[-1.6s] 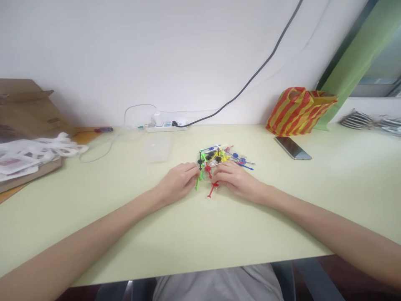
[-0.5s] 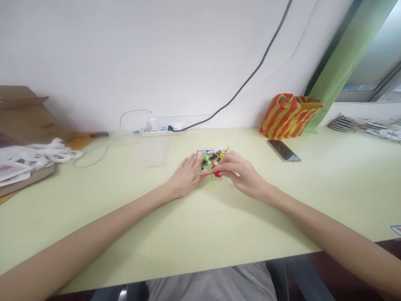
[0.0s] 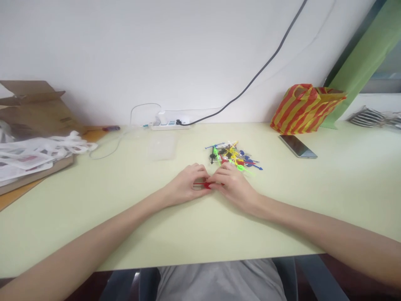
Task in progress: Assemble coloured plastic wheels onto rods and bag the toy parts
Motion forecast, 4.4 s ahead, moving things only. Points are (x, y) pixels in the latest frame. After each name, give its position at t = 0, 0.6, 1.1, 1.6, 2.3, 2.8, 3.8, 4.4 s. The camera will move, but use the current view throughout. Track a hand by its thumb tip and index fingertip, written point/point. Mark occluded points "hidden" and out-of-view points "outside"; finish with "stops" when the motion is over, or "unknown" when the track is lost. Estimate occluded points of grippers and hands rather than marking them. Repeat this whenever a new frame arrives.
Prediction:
red plastic arrow rod: (205, 186) (204, 177) (209, 192) (215, 186) (214, 189) (216, 180) (219, 177) (217, 174)
red wheel with clear rim: (208, 185) (209, 179) (211, 181) (213, 184) (210, 187) (213, 181) (199, 172) (210, 191)
left hand: (216, 191)/(211, 189) (215, 186)/(214, 181) (214, 194)/(204, 195) (213, 190)/(206, 192) (209, 192)/(210, 194) (213, 187)/(212, 185) (204, 176)/(202, 172) (213, 194)/(211, 192)
right hand: (209, 184)/(207, 187) (214, 181)/(208, 180) (211, 188)/(212, 193) (213, 184)/(217, 189) (211, 185)/(219, 190) (212, 181)/(218, 182) (215, 177)/(219, 182) (220, 176)/(217, 181)

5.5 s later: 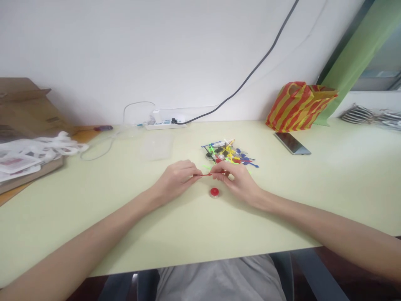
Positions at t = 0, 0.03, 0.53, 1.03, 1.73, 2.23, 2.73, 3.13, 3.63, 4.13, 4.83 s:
red plastic arrow rod: (209, 175) (207, 174) (181, 156) (179, 159) (176, 159) (173, 156) stops
red wheel with clear rim: (214, 192) (214, 192) (214, 192) (214, 192) (214, 192) (214, 192) (214, 192) (214, 192) (214, 192) (212, 187) (210, 180)
clear plastic box: (157, 148) (157, 148) (157, 148) (157, 148) (157, 148) (157, 148) (143, 142) (146, 149) stops
left hand: (201, 175)/(202, 180) (198, 173)/(200, 178) (172, 162)/(173, 169) (174, 159)/(177, 161) (178, 160)/(180, 160) (168, 152)/(173, 147) (159, 156)/(161, 152) (174, 156)/(175, 159) (172, 150)/(178, 150) (209, 188)/(223, 186) (210, 182)/(216, 180)
right hand: (215, 175)/(212, 177) (216, 174)/(212, 176) (219, 175)/(212, 175) (221, 176)/(212, 177) (221, 178)/(213, 183) (221, 178)/(214, 183) (221, 179)/(213, 184) (219, 178)/(213, 182) (209, 185)/(213, 188) (222, 158)/(225, 162) (223, 159)/(227, 164)

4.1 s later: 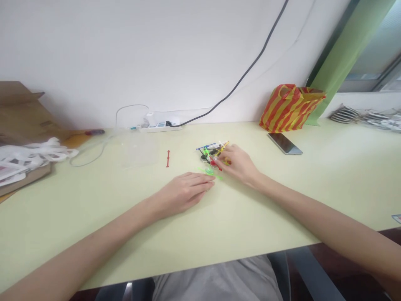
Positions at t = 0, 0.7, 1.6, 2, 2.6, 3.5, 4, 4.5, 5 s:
red plastic arrow rod: (215, 164) (216, 160) (210, 175) (208, 176) (211, 174) (221, 164) (222, 164) (221, 167) (221, 168)
red wheel with clear rim: (213, 163) (214, 160) (206, 171) (206, 172) (208, 174) (188, 172) (190, 180) (191, 183) (196, 185)
left hand: (204, 191)/(218, 188) (205, 185)/(211, 183) (210, 176)/(216, 171) (210, 175)/(209, 169) (213, 181)/(213, 177) (192, 176)/(192, 173) (193, 185)/(194, 181) (194, 187)/(194, 185) (199, 189)/(200, 184)
right hand: (217, 160)/(220, 164) (218, 162)/(222, 166) (204, 169)/(205, 164) (203, 171)/(206, 163) (207, 174)/(212, 175) (218, 163)/(222, 164) (216, 163)/(220, 165) (216, 166)/(219, 166) (216, 167)/(220, 167)

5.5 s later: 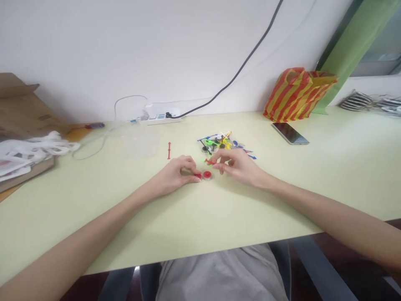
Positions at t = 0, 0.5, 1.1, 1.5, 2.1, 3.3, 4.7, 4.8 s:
red plastic arrow rod: (212, 163) (211, 179) (212, 184) (211, 182) (211, 181) (214, 169) (209, 157) (205, 156)
left hand: (203, 180)/(200, 179) (203, 180)/(199, 180) (203, 181)/(201, 178) (203, 181)/(202, 178) (204, 181)/(199, 179) (202, 181)/(202, 177) (200, 164)/(199, 164) (192, 159)/(192, 161)
right hand: (212, 166)/(213, 168) (216, 177)/(213, 180) (218, 182)/(214, 184) (216, 180)/(212, 183) (217, 181)/(212, 184) (217, 169)/(216, 173) (217, 152)/(216, 150) (218, 152)/(216, 144)

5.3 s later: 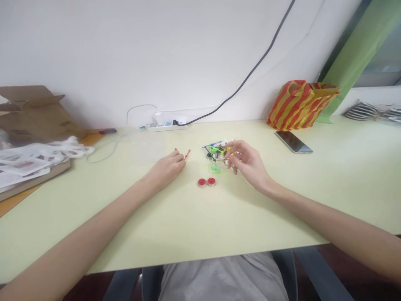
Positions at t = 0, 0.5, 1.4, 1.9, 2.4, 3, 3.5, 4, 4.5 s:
left hand: (186, 165)/(183, 173) (174, 161)/(186, 157) (169, 162)/(182, 153) (170, 160)/(181, 152) (170, 160)/(181, 152) (169, 158)/(180, 152) (169, 159)/(181, 153) (168, 157)/(180, 149) (174, 159)/(186, 152)
right hand: (229, 157)/(225, 149) (230, 160)/(225, 155) (228, 161)/(224, 159) (229, 162)/(224, 160) (229, 163)/(224, 161) (229, 163)/(224, 161) (230, 162)/(224, 162) (236, 153)/(228, 153) (238, 157)/(236, 161)

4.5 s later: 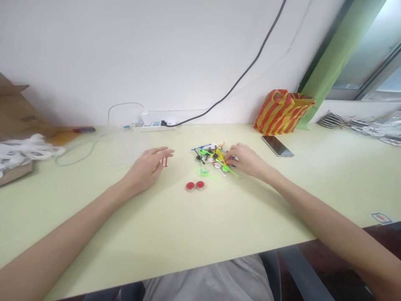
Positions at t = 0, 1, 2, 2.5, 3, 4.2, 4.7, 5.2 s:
red plastic arrow rod: hidden (231, 142) (203, 172) (204, 183) (216, 168) stops
red wheel with clear rim: hidden (225, 147) (201, 174) (201, 182) (182, 168) (181, 187) stops
left hand: (161, 163)/(175, 155) (166, 163)/(178, 156) (204, 175)/(203, 171) (205, 190)/(204, 187) (185, 174)/(184, 169) (183, 192)/(179, 189) stops
right hand: (227, 161)/(225, 164) (245, 139)/(235, 142) (200, 175)/(205, 173) (202, 186)/(205, 182) (215, 167)/(219, 166) (211, 164)/(220, 166) stops

